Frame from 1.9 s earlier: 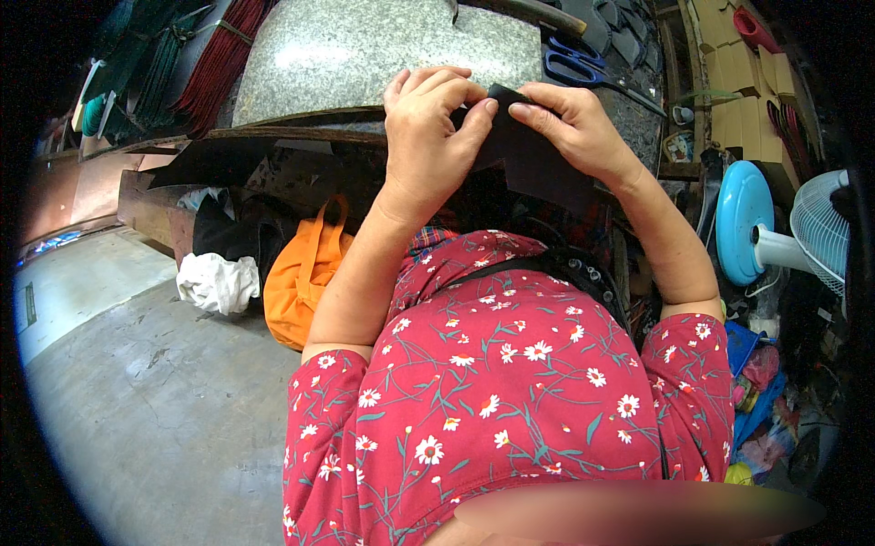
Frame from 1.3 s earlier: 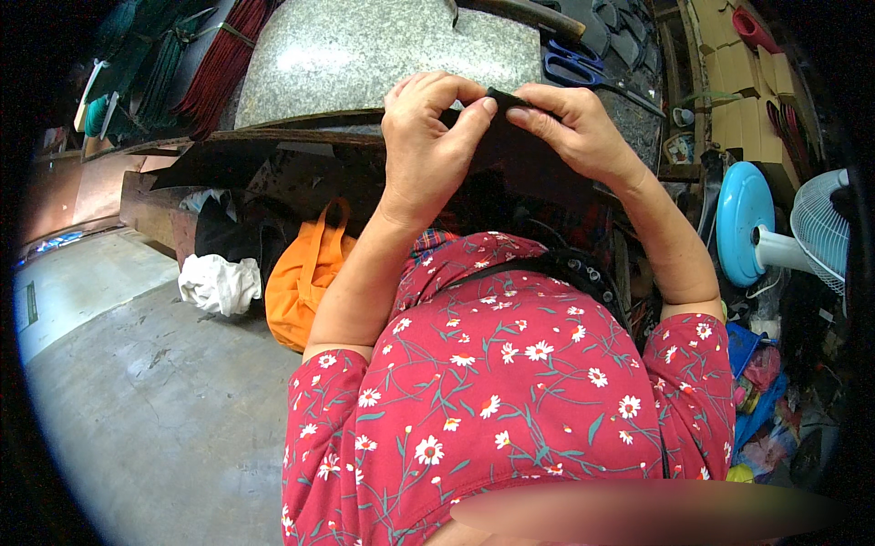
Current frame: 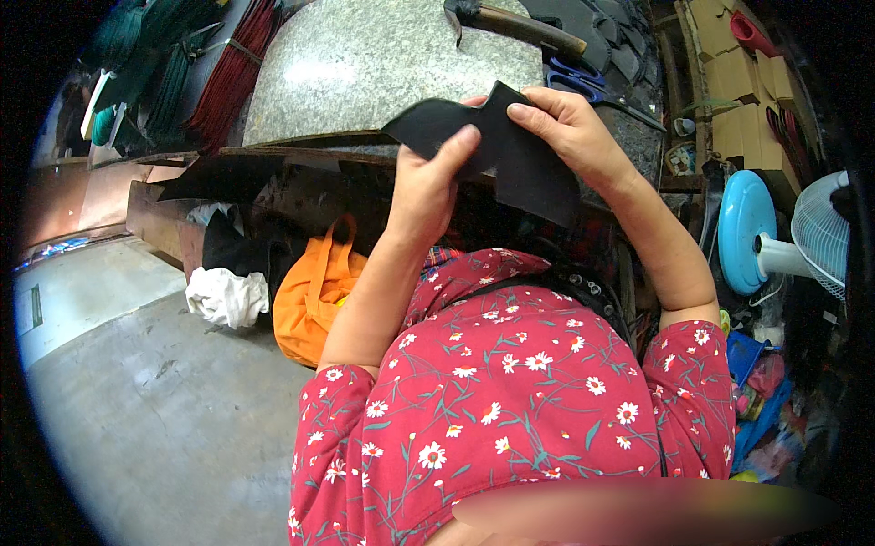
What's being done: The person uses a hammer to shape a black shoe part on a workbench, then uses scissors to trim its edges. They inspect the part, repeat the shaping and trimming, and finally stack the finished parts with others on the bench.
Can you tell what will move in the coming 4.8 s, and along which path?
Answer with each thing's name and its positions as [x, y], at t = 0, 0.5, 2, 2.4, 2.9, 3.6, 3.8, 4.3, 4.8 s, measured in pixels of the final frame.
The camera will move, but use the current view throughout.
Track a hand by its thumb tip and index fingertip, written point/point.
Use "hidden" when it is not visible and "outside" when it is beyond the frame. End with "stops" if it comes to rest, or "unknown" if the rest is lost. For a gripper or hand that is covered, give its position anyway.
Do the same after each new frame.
black leather shoe part: [498, 145] [487, 172] [455, 133] [447, 121] [444, 125] [472, 116] [485, 94] [468, 98] [505, 160]
wooden-handled hammer: [513, 23] [513, 23] [497, 11] [499, 24] [484, 44] [533, 63] stops
left hand: [471, 133]/[473, 104] [475, 127]/[459, 114] [441, 108]/[417, 71] [437, 96]/[420, 63] [437, 95]/[419, 63] [434, 100]/[410, 75] [434, 108]/[416, 93] [462, 132]/[481, 117] [448, 130]/[448, 114]
right hand: [505, 110]/[497, 114] [488, 130]/[493, 115] [507, 18]/[506, 1] [508, 52]/[502, 28] [493, 55]/[489, 31] [502, 118]/[499, 94] [517, 116]/[504, 86] [520, 136]/[487, 116] [519, 124]/[511, 123]

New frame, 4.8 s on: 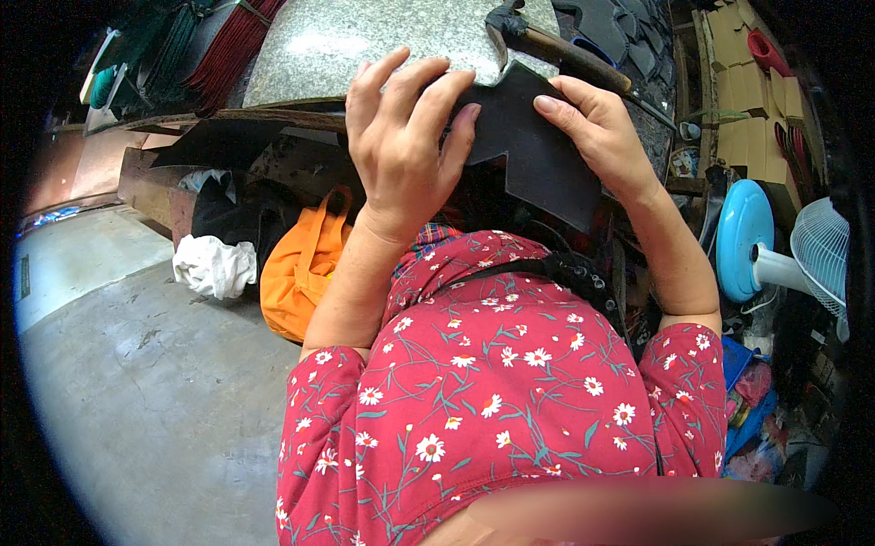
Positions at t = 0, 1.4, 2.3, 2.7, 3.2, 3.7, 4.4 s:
black leather shoe part: [517, 136] [522, 129] [518, 128] [542, 146] [553, 154] [550, 160] [537, 158]
left hand: [462, 101]/[464, 84] [475, 118]/[471, 117] [476, 99]/[472, 91] [485, 110]/[492, 98] [496, 142]/[502, 118] [493, 148]/[492, 134] [503, 134]/[503, 118]
right hand: [533, 103]/[524, 102] [569, 127]/[561, 127] [575, 84]/[534, 94] [544, 120]/[536, 118] [544, 125]/[538, 120] [541, 135]/[533, 126] [539, 128]/[532, 125]

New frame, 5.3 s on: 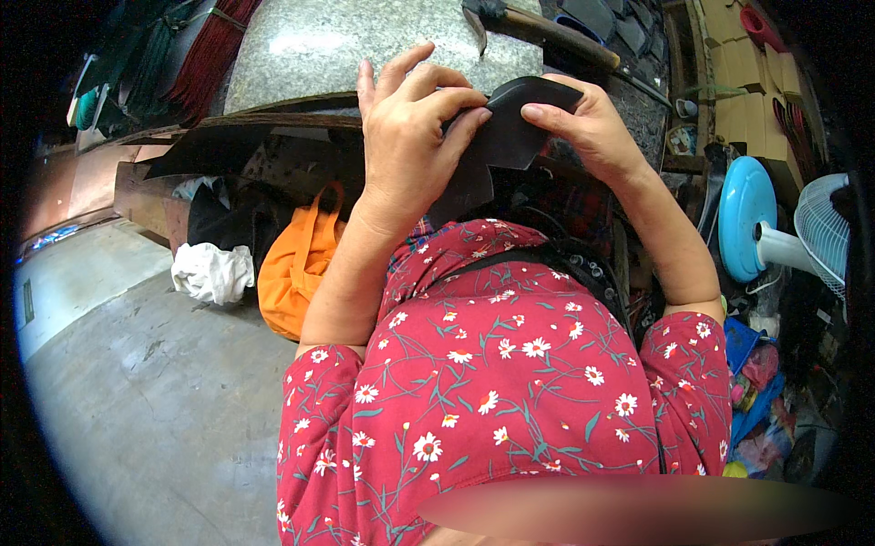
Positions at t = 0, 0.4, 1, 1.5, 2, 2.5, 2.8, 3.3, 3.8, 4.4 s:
black leather shoe part: [500, 132] [506, 135] [510, 124] [503, 117] [501, 129] [542, 118] [524, 89] [533, 87] [505, 86] [492, 80]
wooden-handled hammer: [536, 27] [536, 27] [536, 27] [536, 27] [536, 27] outside outside stops
blue-handled scissors: [623, 74] [623, 74] [623, 74] [623, 74] [623, 74] [623, 74] [607, 57] [683, 56] [581, 86] [538, 117]
left hand: [476, 113]/[479, 99] [485, 116]/[485, 104] [489, 113]/[480, 106] [488, 112]/[478, 106] [476, 127]/[467, 82] [446, 123]/[453, 99] [464, 70]/[454, 55] [473, 75]/[469, 64] [478, 73]/[477, 57] [480, 76]/[478, 64]
right hand: [527, 111]/[511, 103] [523, 114]/[507, 109] [518, 116]/[500, 110] [509, 120]/[489, 108] [534, 136]/[512, 94] [556, 14]/outside [620, 65]/[624, 56] [659, 92]/[654, 83] [518, 58]/[522, 55] [507, 86]/[512, 80]

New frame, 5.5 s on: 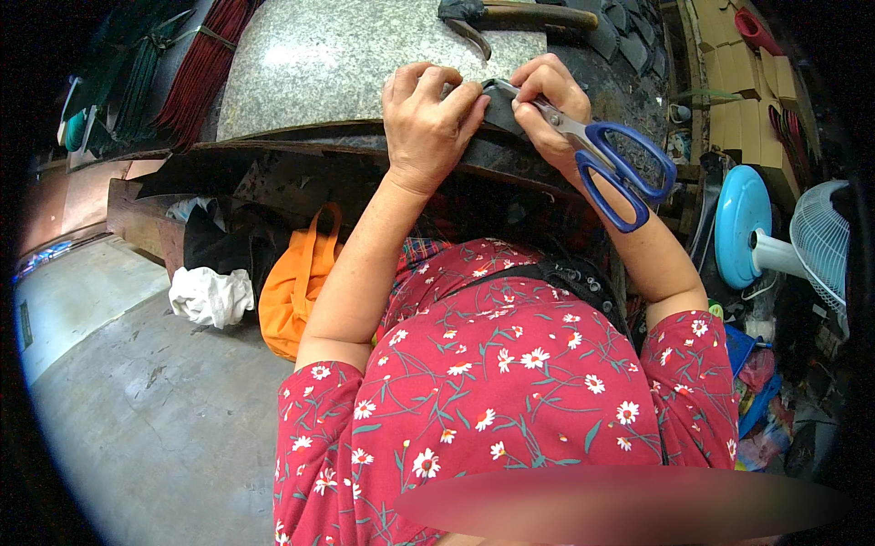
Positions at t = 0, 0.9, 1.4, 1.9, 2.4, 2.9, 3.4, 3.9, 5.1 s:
black leather shoe part: [500, 109] [499, 111] [493, 108] [498, 113] [488, 107] [488, 108] [495, 116] [546, 107] [507, 152]
blue-handled scissors: [584, 139] [586, 136] [565, 143] [584, 133] [562, 152] [564, 146] [588, 118] [620, 84] [624, 89]
left hand: [482, 99]/[475, 89] [482, 97]/[476, 88] [479, 95]/[469, 85] [478, 103]/[472, 95] [476, 103]/[470, 95] [474, 105]/[470, 96] [475, 101]/[469, 94] [471, 100]/[465, 93] [482, 122]/[480, 114]
right hand: [515, 104]/[522, 99] [518, 100]/[522, 99] [508, 110]/[512, 105] [516, 102]/[520, 101] [504, 115]/[509, 108] [505, 114]/[508, 109] [513, 102]/[513, 97] [632, 97]/[643, 89] [526, 111]/[517, 118]

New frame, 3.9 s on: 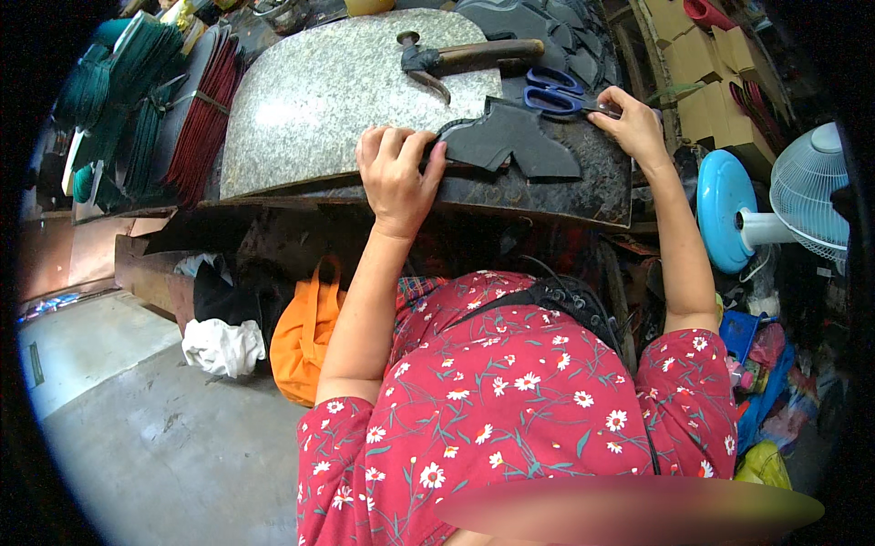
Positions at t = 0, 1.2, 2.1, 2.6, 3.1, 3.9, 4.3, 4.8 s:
black leather shoe part: [506, 138] [473, 186] [477, 210] [479, 220] [471, 263] [454, 200] [452, 197] [407, 137]
left hand: [438, 143]/[432, 137] [447, 162]/[445, 156] [457, 161]/[451, 154] [469, 165]/[463, 162] [476, 179]/[472, 176] [444, 171]/[437, 165] [436, 175]/[423, 145] [383, 136]/[361, 109]
right hand: [591, 111]/[601, 101] [484, 146]/[479, 153] [476, 183]/[496, 180] [479, 190]/[488, 185] [474, 211]/[475, 203] [481, 123]/[471, 139] [474, 125]/[473, 136] [460, 57]/[455, 36]

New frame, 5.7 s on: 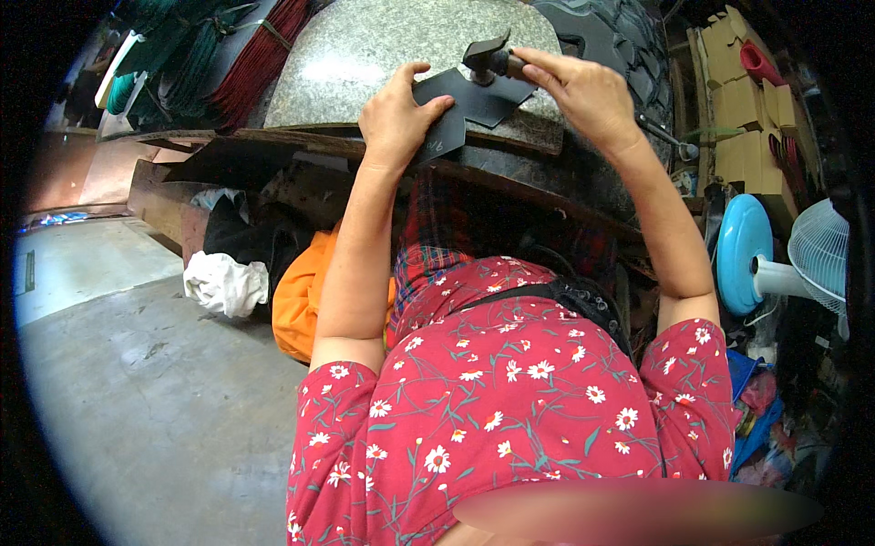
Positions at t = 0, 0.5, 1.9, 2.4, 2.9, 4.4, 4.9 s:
black leather shoe part: [462, 105] [462, 104] [464, 105] [464, 105] [461, 107] [487, 109] [487, 108]
wooden-handled hammer: [511, 63] [513, 40] [560, 68] [587, 63] [527, 71] [502, 63] [500, 61]
left hand: [451, 101]/[421, 68] [449, 101]/[422, 70] [446, 100]/[425, 77] [448, 99]/[426, 76] [448, 101]/[427, 78] [467, 118]/[420, 59] [467, 117]/[419, 59]
right hand: [527, 73]/[520, 52] [523, 51]/[515, 30] [574, 79]/[569, 54] [604, 85]/[599, 59] [540, 78]/[534, 56] [511, 72]/[506, 52] [507, 66]/[502, 49]

